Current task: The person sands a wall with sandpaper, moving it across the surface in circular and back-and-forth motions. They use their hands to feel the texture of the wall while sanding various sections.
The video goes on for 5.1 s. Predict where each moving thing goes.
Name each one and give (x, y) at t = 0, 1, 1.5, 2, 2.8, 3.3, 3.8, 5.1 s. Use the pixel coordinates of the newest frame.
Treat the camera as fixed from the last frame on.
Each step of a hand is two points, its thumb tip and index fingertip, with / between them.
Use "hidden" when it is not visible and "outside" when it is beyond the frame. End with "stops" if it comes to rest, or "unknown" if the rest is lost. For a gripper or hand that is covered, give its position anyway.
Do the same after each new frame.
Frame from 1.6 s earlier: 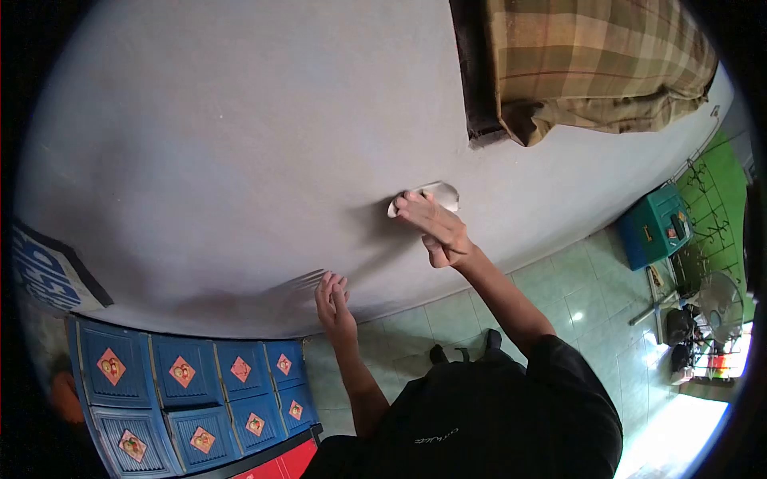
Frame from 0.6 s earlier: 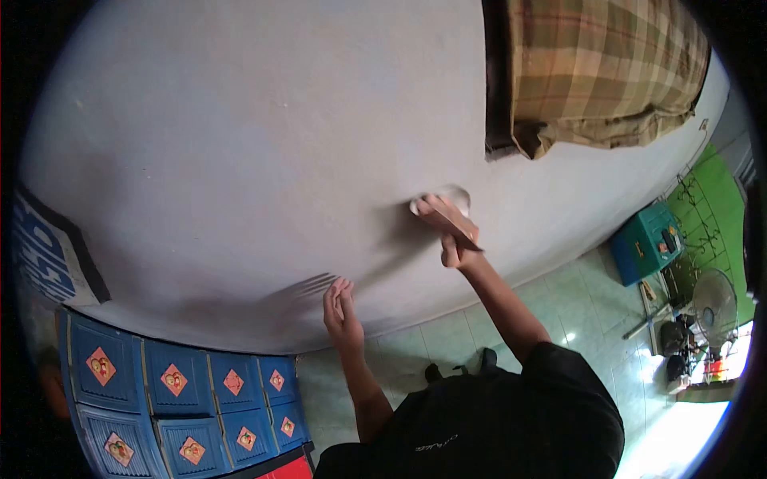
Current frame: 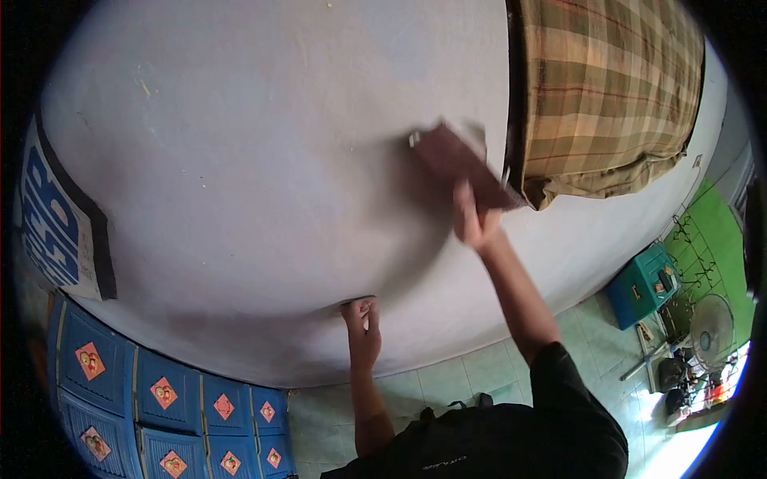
brown sandpaper sheet with pale backing: (461, 162) (347, 190) (344, 222) (319, 234) (228, 230) (257, 237) (240, 267) (227, 288)
left hand: (374, 305)/(372, 300) (339, 325)/(340, 315) (328, 331)/(330, 322) (313, 327)/(312, 318) (285, 339)/(284, 330) (226, 345)/(199, 344) (229, 341)/(197, 335) (237, 338)/(205, 334)
right hand: (462, 190)/(451, 164) (350, 217)/(343, 176) (342, 243)/(335, 213) (319, 248)/(308, 219) (235, 260)/(211, 227) (256, 269)/(257, 244) (239, 288)/(238, 267) (233, 297)/(208, 276)

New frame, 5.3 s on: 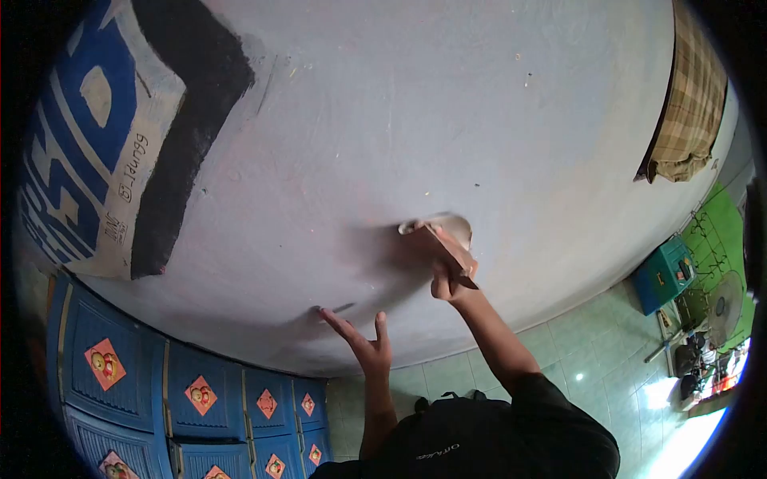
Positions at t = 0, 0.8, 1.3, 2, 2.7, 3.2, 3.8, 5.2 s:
brown sandpaper sheet with pale backing: (442, 243) (453, 235) (460, 242) (447, 154) (347, 154) (335, 256) (320, 285) (362, 317)
left hand: (377, 315)/(326, 308) (371, 315)/(325, 310) (371, 315)/(325, 309) (371, 317)/(322, 312) (326, 339)/(302, 322) (296, 354)/(280, 340) (270, 356)/(271, 347) (267, 331)/(270, 323)
right hand: (438, 254)/(424, 224) (416, 249)/(431, 211) (425, 256)/(442, 222) (417, 183)/(423, 135) (340, 196)/(315, 153) (335, 280)/(316, 245) (306, 299)/(312, 272) (346, 321)/(358, 302)

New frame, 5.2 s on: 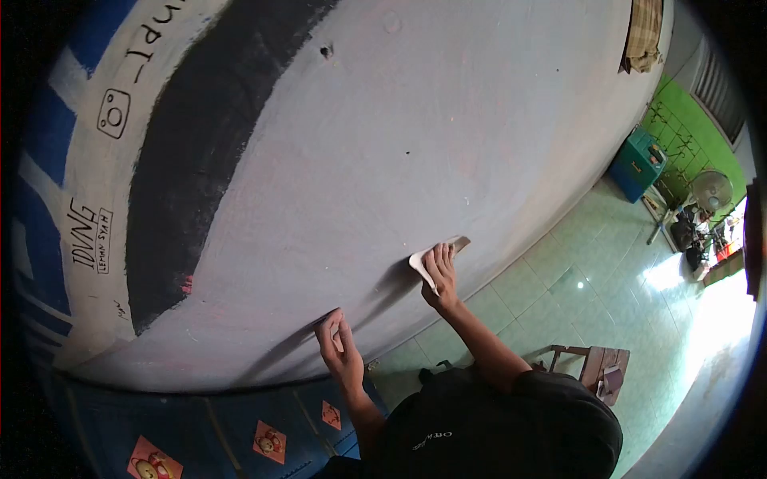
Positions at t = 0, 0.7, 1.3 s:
brown sandpaper sheet with pale backing: (437, 257) (456, 233) (449, 249)
right hand: (420, 270)/(427, 243) (439, 247)/(445, 221) (437, 257)/(439, 233)

